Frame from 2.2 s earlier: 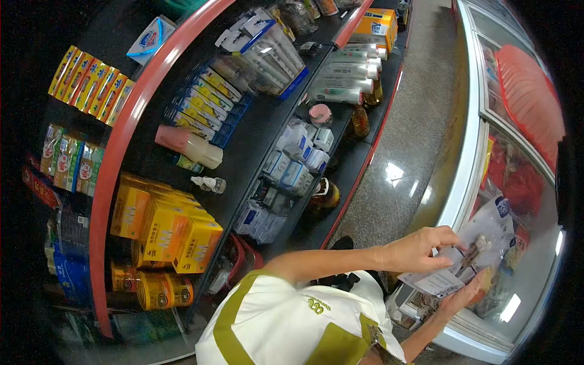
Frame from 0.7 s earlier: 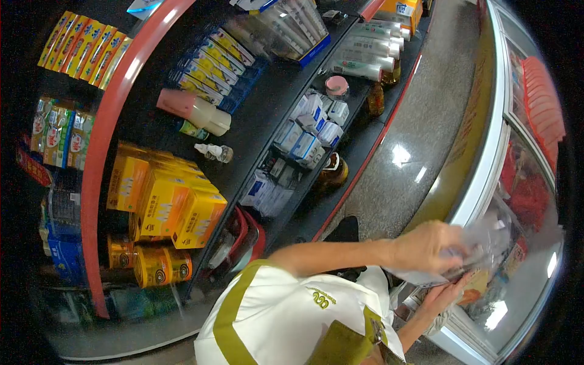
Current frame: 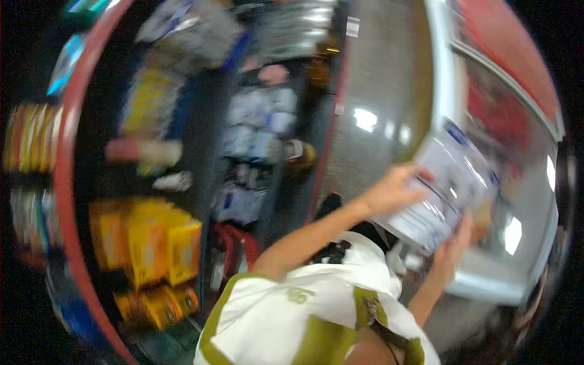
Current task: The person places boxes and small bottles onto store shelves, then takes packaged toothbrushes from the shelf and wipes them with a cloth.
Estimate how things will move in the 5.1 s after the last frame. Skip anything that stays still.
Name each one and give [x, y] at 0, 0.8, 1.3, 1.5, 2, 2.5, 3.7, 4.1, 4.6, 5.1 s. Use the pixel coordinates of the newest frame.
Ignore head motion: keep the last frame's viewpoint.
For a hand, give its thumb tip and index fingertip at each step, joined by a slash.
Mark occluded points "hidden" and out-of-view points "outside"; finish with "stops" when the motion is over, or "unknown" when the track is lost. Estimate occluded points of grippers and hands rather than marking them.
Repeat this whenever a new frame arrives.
white multipack of toothbrushes: [440, 190] [446, 181] [450, 169] [449, 168] [444, 168] [441, 180] [436, 178] [444, 167] [434, 167] [456, 162]
beige wiping cloth: [452, 267] [468, 251] [508, 244] [515, 224] [484, 176] [521, 188] [519, 185] [450, 188] [485, 214] [414, 251]
left hand: [424, 198]/[431, 182] [435, 174]/[423, 140] [422, 199]/[420, 196] [419, 200]/[416, 202] [417, 193]/[412, 202] [408, 197]/[404, 201] [419, 158]/[418, 162] [421, 159]/[421, 166] [415, 157]/[420, 163] [420, 149]/[430, 151]
right hand: [465, 219]/[463, 208] [443, 265]/[455, 251] [485, 261]/[494, 251] [484, 246]/[498, 232] [455, 180]/[460, 164] [495, 184]/[500, 173] [495, 179]/[498, 167] [435, 208]/[435, 193] [479, 220]/[486, 210] [442, 215]/[440, 203]

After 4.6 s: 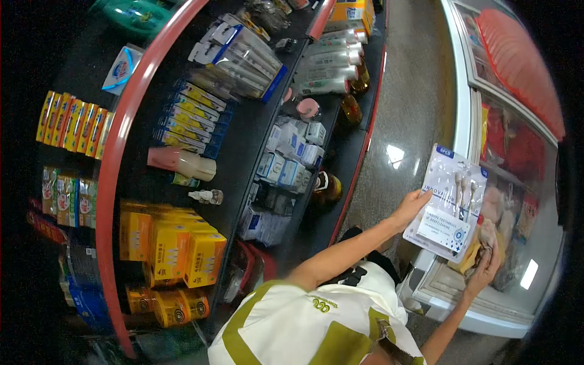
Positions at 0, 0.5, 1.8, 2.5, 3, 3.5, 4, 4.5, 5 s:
white multipack of toothbrushes: [448, 203] [464, 196] [196, 124] [206, 121] stops
beige wiping cloth: [486, 243] [425, 268] [491, 253] [488, 255] [488, 254] stops
left hand: [431, 193]/[436, 198] [432, 184]/[442, 187] [190, 147]/[197, 145] [196, 141]/[201, 143] [192, 137]/[198, 133] [214, 138]/[207, 140] [212, 138]/[206, 141] [244, 100]/[213, 101] [233, 59]/[223, 61]
right hand: [489, 254]/[496, 244] [452, 248]/[451, 237] [481, 238]/[496, 233] [481, 239]/[494, 234] [480, 240]/[494, 233] stops

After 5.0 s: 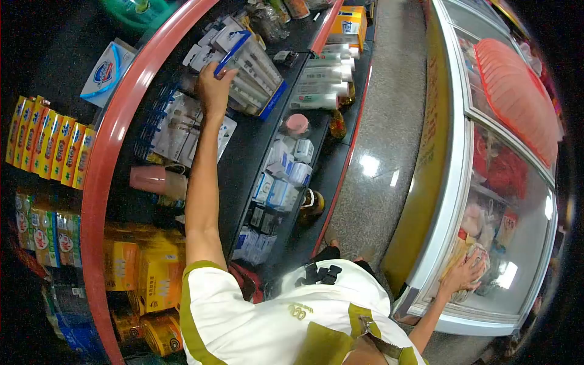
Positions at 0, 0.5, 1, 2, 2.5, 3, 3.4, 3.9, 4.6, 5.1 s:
clear blue-rimmed toothbrush display box: [248, 75] [271, 68] [497, 165] [521, 198] [512, 196] stops
small black plastic-wrapped packet: [285, 57] [285, 57] [285, 57] [285, 57] [285, 57] [284, 57] [308, 30] [332, 17] [296, 28] [271, 39]
left hand: [235, 70]/[223, 72] [267, 76]/[254, 82] [483, 209]/[475, 202] [519, 228]/[530, 217] [341, 56]/[329, 38] [286, 63]/[281, 51] [307, 37]/[298, 27] [336, 24]/[322, 13] [331, 35]/[329, 24] [283, 43]/[266, 35]
right hand: [465, 255]/[479, 249] [466, 254]/[479, 248] [465, 255]/[479, 249] [466, 256]/[479, 250] [465, 267]/[477, 257] [468, 264]/[479, 256] [466, 264]/[479, 255] [468, 262]/[479, 253] [469, 259]/[480, 252] [474, 261]/[483, 255]

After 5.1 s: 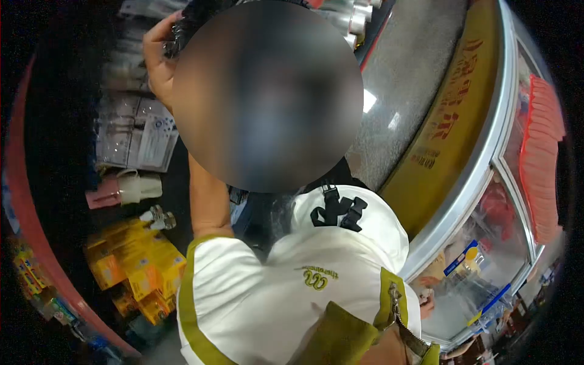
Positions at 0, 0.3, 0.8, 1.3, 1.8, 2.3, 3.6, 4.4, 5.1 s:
small black plastic-wrapped packet: [187, 27] [236, 54] [345, 138] [120, 250] [178, 243] [206, 260] hidden hidden hidden
left hand: [218, 26]/[179, 17] [294, 90]/[279, 71] [344, 160]/[326, 125] [132, 245]/[116, 256] [185, 245]/[174, 238] [207, 260]/[198, 259] [208, 251]/[202, 250] [215, 255]/[208, 257] [264, 241]/[266, 232]
right hand: [422, 297]/[433, 295] [422, 289]/[431, 288] [424, 220]/[437, 216] [418, 196]/[433, 185] [439, 181]/[451, 165] [446, 245]/[458, 234] [407, 303]/[418, 296] [408, 302]/[419, 295] [412, 299]/[422, 295]

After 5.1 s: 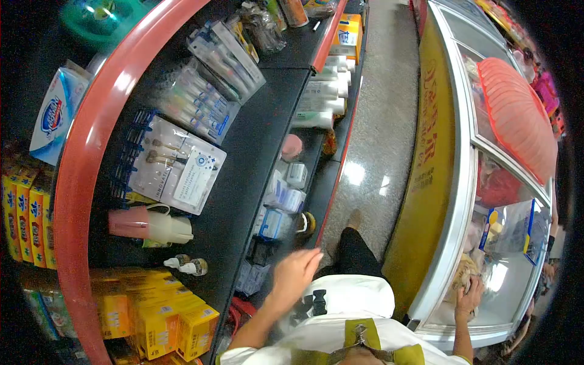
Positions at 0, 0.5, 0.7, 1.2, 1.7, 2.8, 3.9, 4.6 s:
beige wiping cloth: [467, 278] [451, 285] [453, 287] [458, 288] [480, 279] [483, 243] [481, 236] hidden
clear blue-rimmed toothbrush display box: [514, 229] [514, 229] [514, 229] [514, 229] [514, 229] [514, 229] [516, 204] [504, 114]
left hand: [319, 257]/[317, 251] [291, 202]/[292, 195] [283, 195]/[284, 190] [366, 180]/[365, 176] [483, 207]/[490, 202] [527, 175]/[531, 157] [517, 180]/[520, 173] [479, 60]/[486, 58]
right hand: [464, 288]/[472, 278] [445, 287]/[456, 278] [447, 282]/[455, 277] [446, 282]/[456, 276] [489, 279]/[486, 276] [498, 243]/[495, 245] [494, 231]/[491, 232] [470, 127]/[478, 129]

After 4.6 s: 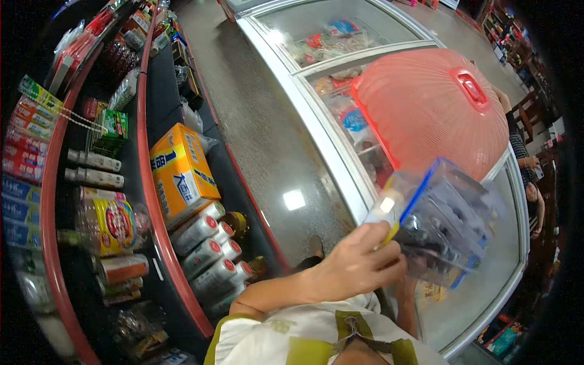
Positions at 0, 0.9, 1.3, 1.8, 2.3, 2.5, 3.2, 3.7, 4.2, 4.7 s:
beige wiping cloth: hidden [351, 155] [292, 70] [255, 27] [258, 23] [256, 19] [255, 16] [259, 20] [258, 18] [258, 12]
clear blue-rimmed toothbrush display box: [438, 226] [229, 36] [206, 29] [194, 15] outside outside outside outside outside outside
left hand: [383, 273]/[399, 262] [213, 57]/[207, 48] [192, 42]/[186, 38] [185, 23]/[180, 21] outside outside outside outside outside outside
right hand: [388, 256]/[400, 241] [334, 150]/[340, 132] [286, 70]/[290, 61] [252, 29]/[254, 23] [257, 24]/[261, 20] [254, 19]/[258, 16] [247, 18]/[258, 13] [252, 21]/[262, 16] [249, 18]/[262, 13] [253, 13]/[264, 11]

